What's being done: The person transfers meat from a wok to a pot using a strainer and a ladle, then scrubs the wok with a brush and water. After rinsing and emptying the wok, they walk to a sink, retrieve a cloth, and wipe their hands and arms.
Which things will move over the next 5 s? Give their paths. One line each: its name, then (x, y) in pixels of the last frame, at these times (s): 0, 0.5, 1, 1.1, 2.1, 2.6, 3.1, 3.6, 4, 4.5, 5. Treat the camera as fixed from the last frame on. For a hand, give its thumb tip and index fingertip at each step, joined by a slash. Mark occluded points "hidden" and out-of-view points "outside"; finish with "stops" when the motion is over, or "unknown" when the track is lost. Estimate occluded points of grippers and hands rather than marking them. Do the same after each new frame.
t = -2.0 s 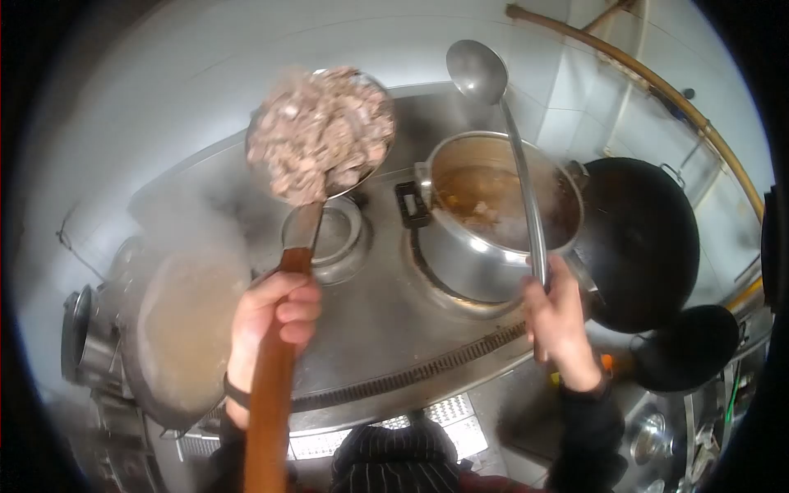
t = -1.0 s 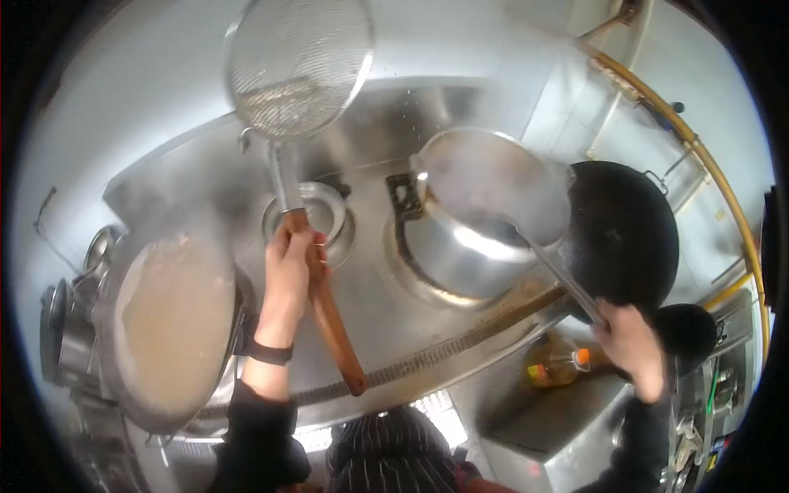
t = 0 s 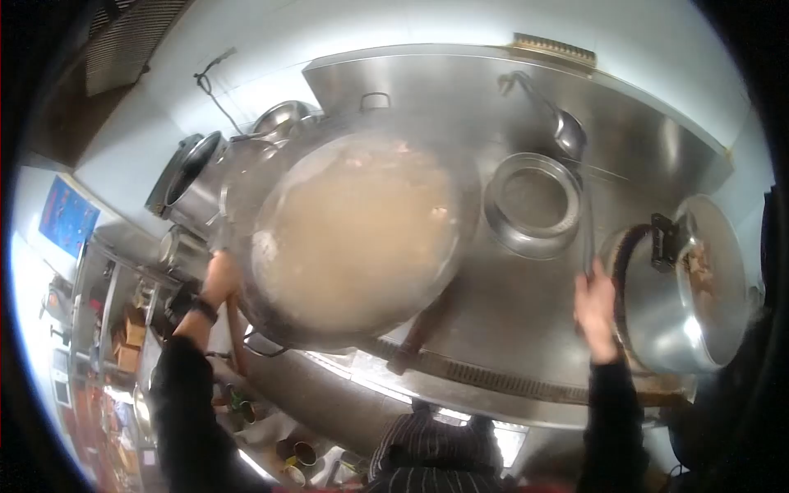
wire strainer with wooden handle: (227, 234) (337, 245) (363, 220) (360, 221) (320, 349) (225, 397) (339, 323) (228, 253) (170, 253) (203, 284) (233, 250)
long steel ladle: (586, 210) (604, 283) (607, 287) (611, 289) (610, 354) outside (389, 463) (445, 456) (268, 269) (306, 270) (331, 301)
left hand: (233, 274)/(227, 275) (337, 257)/(337, 262) (348, 217)/(359, 216) (346, 222)/(355, 221) (326, 383)/(323, 377) (225, 405)/(226, 403) (320, 359)/(326, 334) (235, 286)/(241, 288) (177, 268)/(177, 273) (198, 298)/(196, 298) (229, 254)/(234, 256)
right hand: (582, 276)/(589, 263) (571, 386)/(587, 367) (565, 385)/(572, 369) (565, 392)/(574, 374) (533, 455)/(552, 437) outside (350, 475)/(369, 475) (411, 487)/(435, 485) (271, 355)/(285, 342) (292, 358)/(307, 345) (299, 382)/(313, 367)

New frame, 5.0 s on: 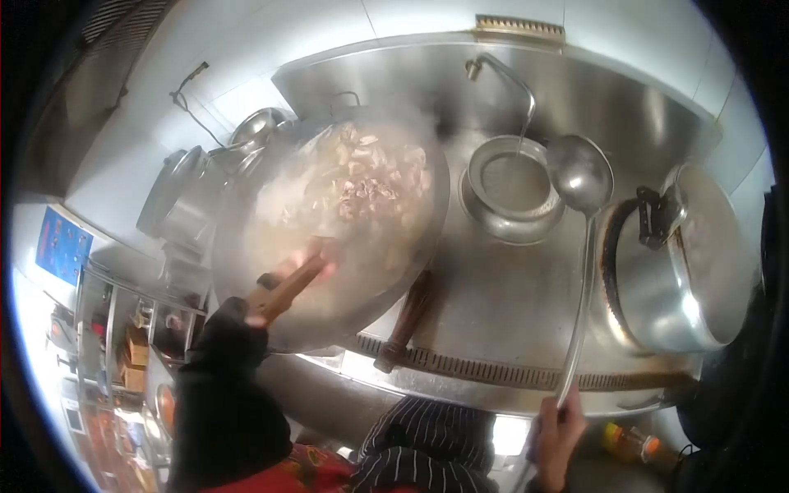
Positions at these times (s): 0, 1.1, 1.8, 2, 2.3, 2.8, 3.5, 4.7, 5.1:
wire strainer with wooden handle: (333, 245) (288, 341) (629, 274) (705, 255) (686, 250) (510, 199) (233, 294) (286, 273) (259, 318)
long steel ladle: (584, 271) (572, 335) (751, 318) hidden (742, 338) (724, 337) (514, 273) (581, 306) (545, 295)
left hand: (328, 252)/(335, 254) (292, 364)/(287, 365) (575, 372)/(574, 347) (681, 325)/(680, 311) (661, 305)/(658, 286) (512, 279)/(521, 274) (241, 319)/(240, 325) (279, 283)/(275, 286) (269, 343)/(264, 347)
right hand: (549, 401)/(561, 372) (531, 452)/(541, 432) (682, 445)/(704, 402) (722, 403)/(731, 372) (704, 412)/(719, 387) (681, 427)/(695, 409) (502, 408)/(506, 391) (530, 438)/(533, 428) (511, 434)/(514, 417)

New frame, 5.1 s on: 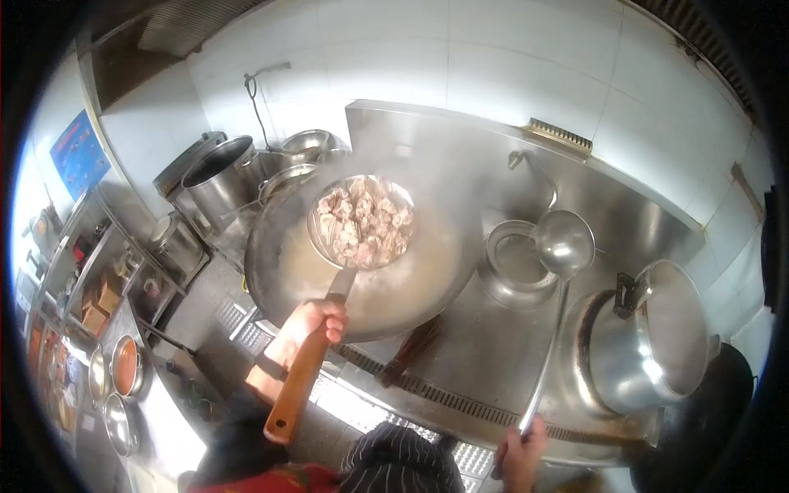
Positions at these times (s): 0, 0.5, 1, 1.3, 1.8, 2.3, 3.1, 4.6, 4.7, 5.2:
wire strainer with wooden handle: (343, 283) (551, 289) (641, 310) (643, 267) (369, 261) (241, 258) (366, 246) (627, 317) (629, 318) (639, 297)
long steel ladle: (557, 323) (683, 345) (699, 382) (686, 400) (666, 354) (656, 406) (694, 411) (688, 335) (679, 358) (691, 361)
left hand: (342, 308)/(335, 310) (512, 346)/(510, 336) (622, 352)/(617, 337) (629, 318)/(622, 304) (359, 290)/(360, 293) (250, 286)/(247, 291) (369, 241)/(363, 243) (612, 360)/(610, 356) (613, 360)/(611, 355) (620, 344)/(617, 336)
right hand: (514, 429)/(519, 415) (613, 446)/(626, 424) (663, 439)/(670, 425) (662, 477)/(678, 459) (656, 407)/(666, 391) (622, 472)/(641, 457) outside/(641, 481) (651, 414)/(672, 395) (637, 437)/(658, 419) (636, 450)/(660, 434)

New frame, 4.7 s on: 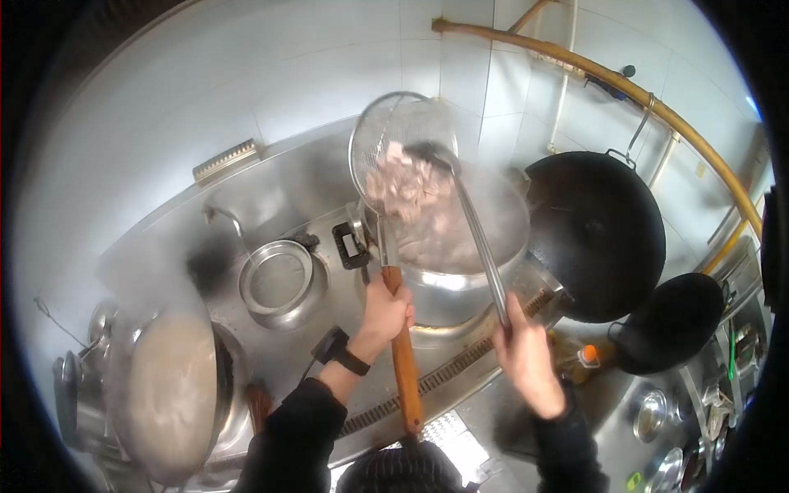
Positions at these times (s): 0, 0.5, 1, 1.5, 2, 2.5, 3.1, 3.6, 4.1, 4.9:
wire strainer with wooden handle: (387, 242) (370, 220) (290, 265) (276, 407) (172, 422) (129, 453) (178, 396) (150, 410) (136, 433) (170, 387)
long steel ladle: (476, 228) (496, 217) (501, 278) (431, 268) (307, 295) (278, 330) (342, 350) (332, 354) (331, 364) (357, 372)
left hand: (406, 288)/(400, 285) (389, 274)/(381, 270) (311, 317)/(308, 310) (283, 443)/(262, 420) (196, 462)/(199, 463) (146, 464)/(152, 470) (178, 400)/(177, 405) (148, 424)/(150, 426) (160, 449)/(161, 453) (164, 398)/(164, 398)
right hand: (503, 328)/(512, 294) (517, 337)/(530, 303) (510, 402)/(527, 372) (449, 412)/(462, 383) (334, 333)/(338, 323) (305, 350)/(303, 351) (380, 401)/(379, 398) (376, 406)/(380, 408) (371, 422)/(374, 423) (397, 438)/(392, 430)

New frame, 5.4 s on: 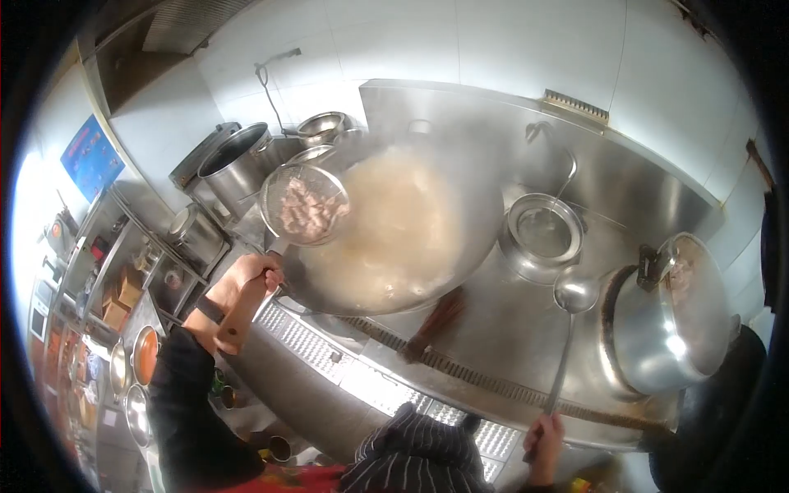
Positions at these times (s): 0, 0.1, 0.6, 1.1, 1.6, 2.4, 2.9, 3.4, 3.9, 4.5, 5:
wire strainer with wooden handle: (277, 249) (266, 253) (364, 271) (432, 251) (486, 282) (514, 350) (512, 339) (507, 343) (598, 319) (687, 286) (687, 264)
long steel ladle: (566, 348) (565, 349) (576, 368) (586, 379) (651, 294) (561, 271) (585, 271) (571, 296) (677, 296) (729, 343) (728, 346)
left hand: (280, 263)/(278, 266) (268, 271)/(266, 276) (361, 277)/(355, 278) (406, 255)/(408, 263) (467, 327)/(460, 330) (512, 386)/(508, 384) (509, 368)/(506, 371) (505, 369)/(503, 372) (569, 376)/(568, 371) (668, 333)/(666, 327) (672, 317)/(669, 310)
right hand: (545, 415)/(544, 418) (544, 415)/(543, 417) (545, 437)/(546, 430) (551, 449)/(551, 449) (621, 409)/(622, 384) (568, 289)/(566, 294) (588, 319)/(588, 320) (578, 345)/(573, 341) (648, 398)/(673, 369) (685, 425)/(709, 404) (681, 433)/(708, 411)

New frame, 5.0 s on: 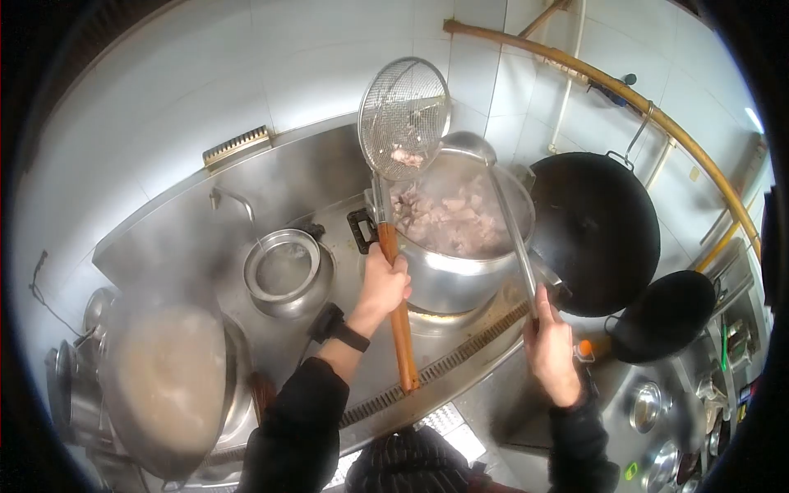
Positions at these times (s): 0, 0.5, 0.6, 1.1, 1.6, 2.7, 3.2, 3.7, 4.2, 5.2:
wire strainer with wooden handle: (382, 202) (330, 263) (291, 306) (180, 383) (116, 430) (141, 396) (145, 404) (144, 443) (181, 435) (287, 408)
long steel ladle: (507, 216) (510, 246) (496, 262) (341, 324) (292, 320) (323, 326) (343, 341) (344, 338) (369, 348) (382, 325)
left hand: (406, 258)/(398, 254) (350, 334)/(342, 327) (319, 376)/(311, 371) (229, 446)/(228, 439) (137, 451)/(140, 456) (142, 410)/(143, 416) (164, 411)/(166, 418) (153, 456)/(155, 461) (191, 450)/(191, 451) (304, 459)/(288, 432)
right hand: (532, 322)/(543, 281) (508, 372)/(524, 339) (493, 387)/(509, 357) (399, 394)/(396, 368) (329, 374)/(330, 369) (367, 387)/(362, 374) (382, 402)/(375, 387) (387, 398)/(378, 385) (411, 412)/(404, 401) (410, 380)/(409, 374)

